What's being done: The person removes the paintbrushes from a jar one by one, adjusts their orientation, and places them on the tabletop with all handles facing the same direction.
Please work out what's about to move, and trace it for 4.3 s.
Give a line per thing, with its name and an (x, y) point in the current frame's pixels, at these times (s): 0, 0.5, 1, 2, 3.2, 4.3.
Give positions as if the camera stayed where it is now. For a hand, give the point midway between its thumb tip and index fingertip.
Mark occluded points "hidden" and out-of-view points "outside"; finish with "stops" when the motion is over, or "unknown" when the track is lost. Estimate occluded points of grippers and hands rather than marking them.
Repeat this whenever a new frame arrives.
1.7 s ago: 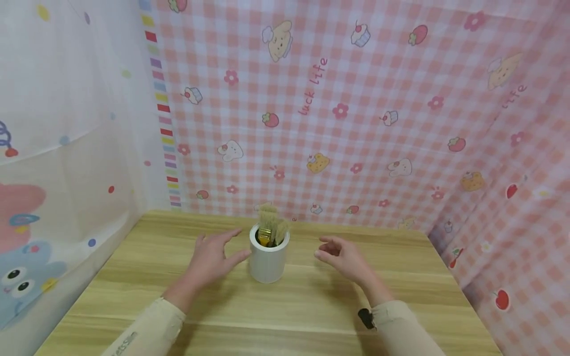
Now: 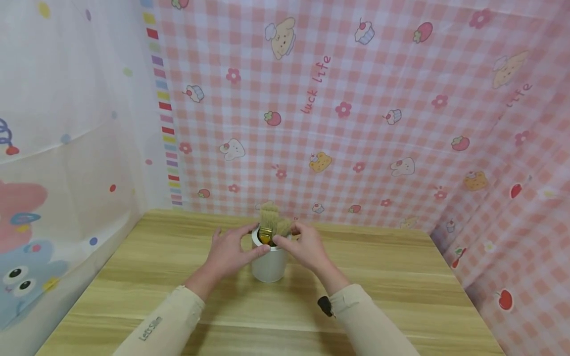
yellow-handled paintbrush: (281, 232) (276, 234) (275, 236) (279, 233) (289, 223) (309, 220)
right hand: (278, 234) (275, 237) (274, 222) (276, 218) (303, 195) (327, 197)

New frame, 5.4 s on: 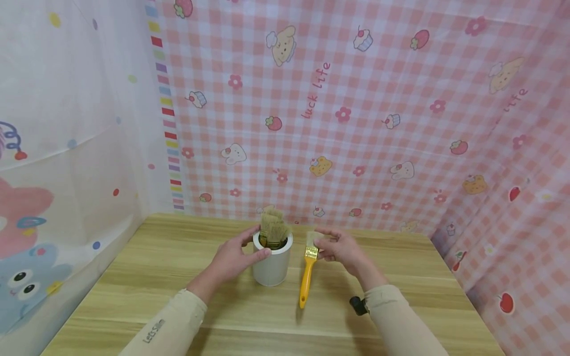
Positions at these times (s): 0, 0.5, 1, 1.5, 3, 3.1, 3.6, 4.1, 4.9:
yellow-handled paintbrush: (308, 268) (303, 277) (299, 283) (298, 291) stops
right hand: (312, 234) (307, 243) (301, 249) (298, 256) (295, 259) (295, 260) (295, 259) (294, 259) (299, 253)

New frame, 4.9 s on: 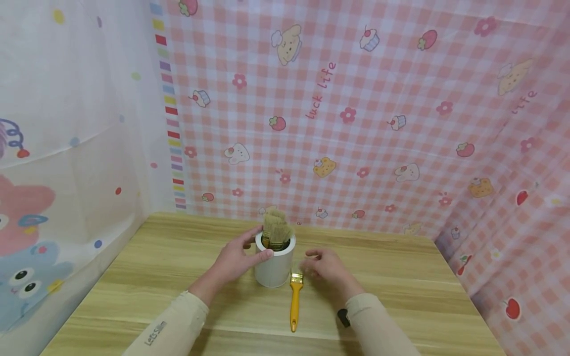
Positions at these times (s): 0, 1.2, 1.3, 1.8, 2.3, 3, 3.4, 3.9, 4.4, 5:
yellow-handled paintbrush: hidden hidden hidden (282, 236) (279, 239) (281, 235) (283, 234) (288, 230) (294, 224) (324, 224)
right hand: (301, 255) (289, 232) (288, 231) (281, 228) (276, 229) (280, 223) (283, 215) (294, 204) (307, 197) (338, 200)

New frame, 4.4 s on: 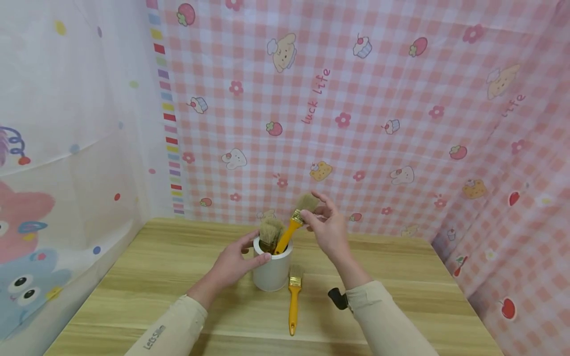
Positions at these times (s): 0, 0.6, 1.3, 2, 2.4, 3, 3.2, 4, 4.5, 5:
yellow-handled paintbrush: (291, 227) (321, 227) (328, 258) (320, 278) (317, 282) (313, 292) (313, 294) stops
right hand: (304, 200) (334, 202) (333, 229) (321, 247) (318, 251) (312, 259) (311, 261) (309, 265) stops

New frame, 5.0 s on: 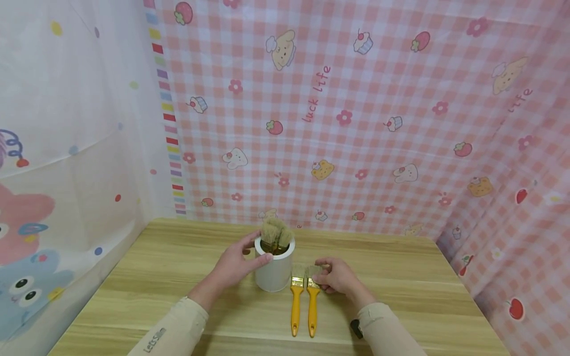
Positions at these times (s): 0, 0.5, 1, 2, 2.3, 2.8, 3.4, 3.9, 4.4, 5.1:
yellow-handled paintbrush: (313, 299) (313, 299) (313, 312) stops
yellow-handled paintbrush: hidden hidden hidden hidden hidden hidden (273, 238) (273, 239) (276, 237) (312, 228)
right hand: (311, 267) (311, 267) (312, 262) (290, 235) (280, 235) (276, 234) (274, 228) (273, 226) (284, 216) (328, 208)

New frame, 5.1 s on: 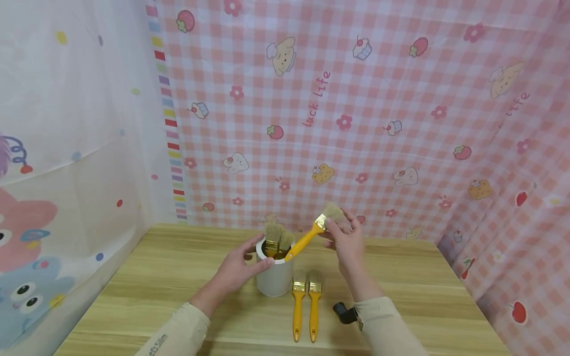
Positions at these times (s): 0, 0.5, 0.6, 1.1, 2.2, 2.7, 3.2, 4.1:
yellow-handled paintbrush: (313, 231) (333, 260) (336, 271) (335, 294) (332, 304) stops
right hand: (329, 212) (344, 235) (342, 244) (336, 262) (330, 271) stops

